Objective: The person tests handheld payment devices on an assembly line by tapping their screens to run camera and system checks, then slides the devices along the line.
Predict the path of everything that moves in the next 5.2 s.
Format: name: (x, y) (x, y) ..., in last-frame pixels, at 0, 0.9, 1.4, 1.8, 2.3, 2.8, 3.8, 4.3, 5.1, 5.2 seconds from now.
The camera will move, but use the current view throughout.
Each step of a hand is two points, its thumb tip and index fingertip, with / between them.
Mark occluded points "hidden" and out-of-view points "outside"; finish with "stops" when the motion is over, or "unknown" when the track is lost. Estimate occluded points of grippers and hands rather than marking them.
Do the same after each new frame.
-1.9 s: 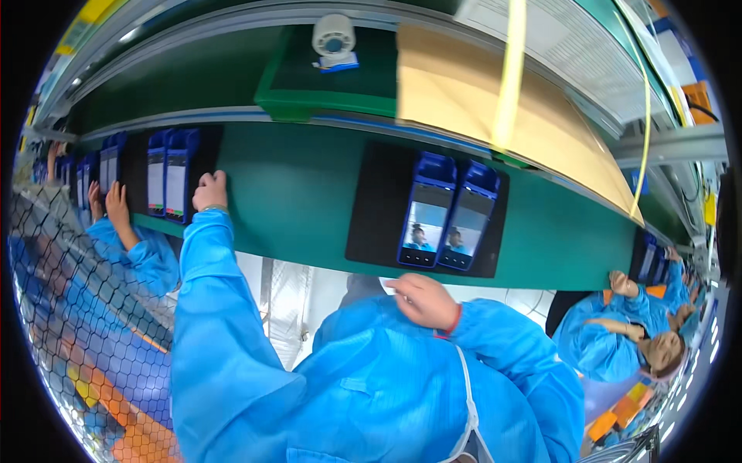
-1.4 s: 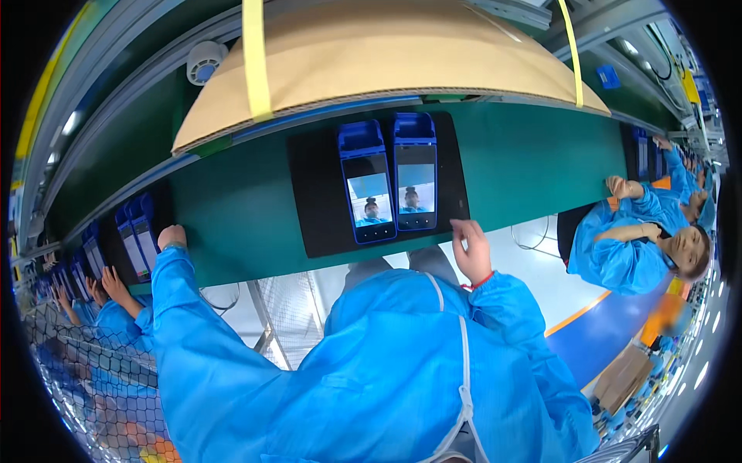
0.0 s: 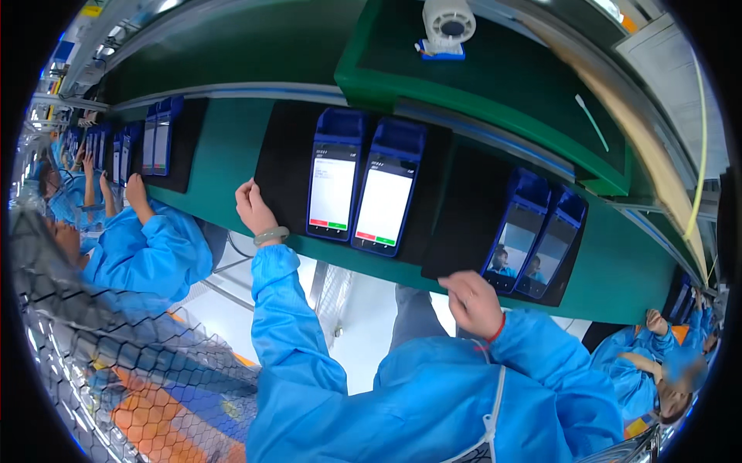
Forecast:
black mat: (504, 226) (517, 236) stops
left hand: (253, 184)/(253, 181) (335, 230)/(311, 192) (472, 279)/(475, 240) (472, 283)/(483, 237) (477, 281)/(479, 236) (467, 283)/(480, 236) (483, 276)/(475, 235) (470, 279)/(481, 233) stops
right hand: (452, 294)/(444, 282) (423, 290)/(414, 267) (545, 295)/(567, 281) (518, 290)/(551, 268) (516, 289)/(551, 269) (523, 289)/(550, 267) (535, 288)/(545, 271) (524, 293)/(551, 266) (522, 279)/(550, 264) (522, 279)/(550, 264)

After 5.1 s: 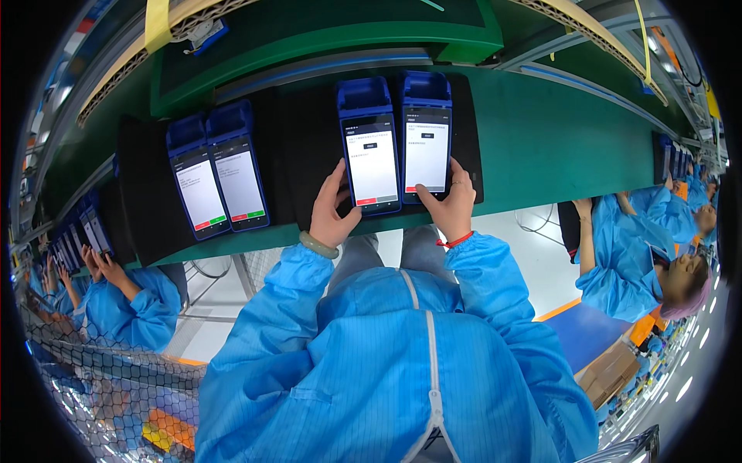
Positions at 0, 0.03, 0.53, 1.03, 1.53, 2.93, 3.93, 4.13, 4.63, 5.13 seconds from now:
blue payment terminal: (370, 147) (370, 147) (368, 146) (369, 147) (363, 145) (486, 151) stops
blue payment terminal: (427, 138) (427, 137) (427, 137) (426, 138) (423, 133) hidden (521, 149) stops
blue payment terminal: (196, 178) (196, 178) (196, 178) (196, 178) (196, 178) (211, 188) (227, 198) (257, 196) (342, 191) (320, 174)
blue payment terminal: (238, 167) (238, 167) (238, 167) (238, 167) (238, 167) (255, 184) (263, 202) (295, 200) (383, 195) (378, 160)
blue payment terminal: (94, 200) (94, 200) (94, 200) (94, 200) (94, 200) (94, 200) (94, 200) (94, 200) (94, 200) (111, 201)
blue payment terminal: (102, 199) (102, 199) (102, 199) (102, 199) (102, 199) (102, 199) (102, 199) (102, 199) (102, 199) (117, 189)
black mat: (205, 177) (205, 177) (205, 177) (205, 177) (205, 177) (219, 182) (227, 189) (256, 182) (327, 169) (338, 167)
black mat: (111, 202) (111, 202) (111, 202) (111, 202) (111, 202) (111, 202) (111, 202) (111, 202) (111, 202) (128, 196)
left hand: (357, 209)/(343, 162) (359, 208)/(344, 161) (357, 210)/(342, 161) (357, 210)/(343, 161) (365, 207)/(339, 159) (198, 220)/(199, 218) (210, 208)/(215, 201) (236, 206)/(249, 205) (315, 216)/(331, 221) (184, 212)/(186, 207)
right hand: (423, 188)/(451, 159) (422, 188)/(452, 160) (429, 195)/(453, 160) (426, 195)/(453, 159) (414, 193)/(447, 157) (177, 132)/(175, 112) (187, 129)/(218, 98) (213, 127)/(243, 98) (280, 128)/(303, 99) (175, 166)/(189, 144)

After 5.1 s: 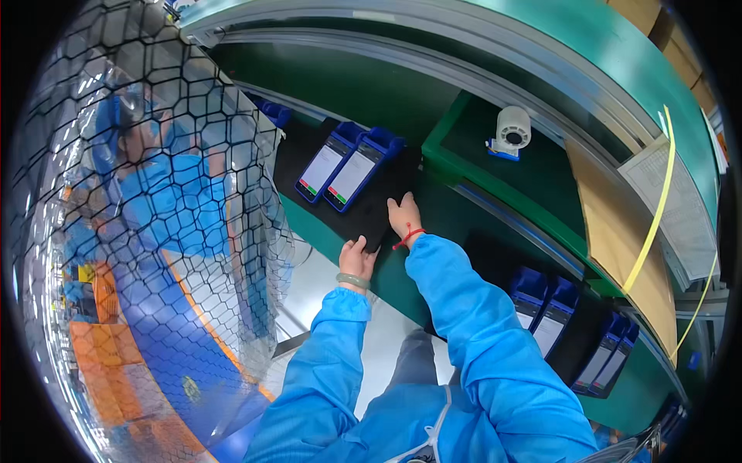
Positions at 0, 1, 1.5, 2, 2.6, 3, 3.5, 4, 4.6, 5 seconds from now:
blue payment terminal: (523, 303) (523, 303) (522, 325) (519, 315) stops
blue payment terminal: (554, 321) (554, 321) (544, 329) (538, 329) (546, 336) stops
blue payment terminal: (326, 163) (357, 197) stops
blue payment terminal: (361, 170) (401, 216) stops
black mat: (519, 299) (519, 299) (519, 299) (519, 299) (519, 299) (501, 307) (501, 309) (497, 299) (504, 304) (504, 304)
black mat: (348, 179) (362, 204) (362, 204) (362, 204) (362, 204) (354, 204) (360, 205) (383, 224) stops
left hand: (361, 234)/(363, 230) (421, 301)/(417, 290) (496, 320)/(494, 295) (488, 334)/(496, 289) (419, 284)/(413, 264) (391, 254)/(382, 241) (404, 246)/(402, 245) (439, 275)/(432, 267) (331, 244)/(334, 232) (357, 269)/(339, 239)
right hand: (389, 197)/(407, 191) (467, 366)/(468, 367) (553, 355)/(557, 341) (516, 368)/(545, 339) (531, 361)/(541, 347) (564, 348)/(571, 346) (553, 347)/(552, 353) (555, 350)/(559, 351) (564, 359)/(572, 351) (400, 289)/(392, 260)

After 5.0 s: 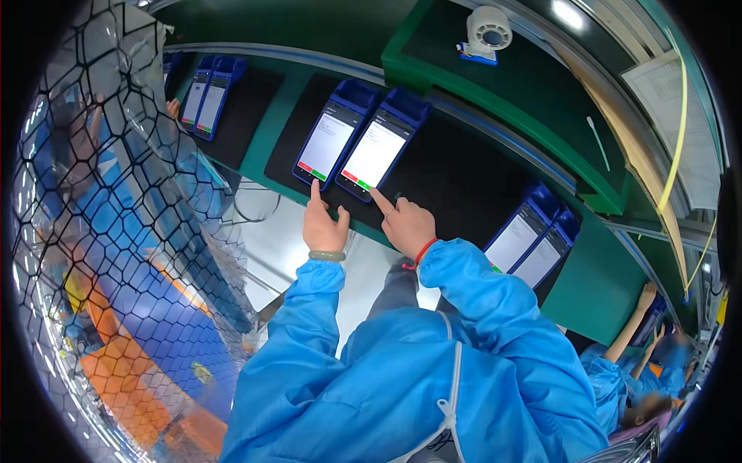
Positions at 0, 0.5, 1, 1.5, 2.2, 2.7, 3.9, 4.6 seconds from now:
blue payment terminal: (518, 231) (518, 231) (518, 231) (518, 231) (512, 229) (502, 215) (494, 214) (493, 212)
blue payment terminal: (547, 250) (547, 250) (547, 250) (547, 250) (540, 248) (532, 231) stops
black mat: (357, 156) (357, 156) (361, 155) (350, 150) (385, 156) stops
left hand: (341, 210)/(313, 183) (337, 205)/(311, 173) (272, 144)/(268, 142) (273, 137)/(265, 133) (501, 215)/(504, 192) (483, 226)/(479, 186) (458, 255)/(467, 218) (474, 257)/(467, 217)
right hand: (391, 222)/(376, 193) (396, 228)/(384, 198) (412, 259)/(407, 229) (410, 277)/(415, 247) (565, 255)/(557, 233) (536, 246)/(548, 230) (507, 275)/(536, 256) (513, 281)/(534, 255)

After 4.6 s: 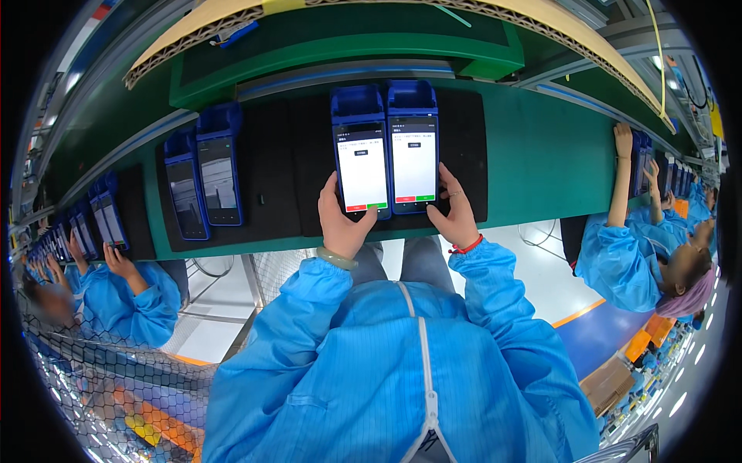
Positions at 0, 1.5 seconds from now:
left hand: (371, 208)/(337, 174) (352, 219)/(339, 175)
right hand: (432, 207)/(442, 166) (414, 208)/(442, 167)

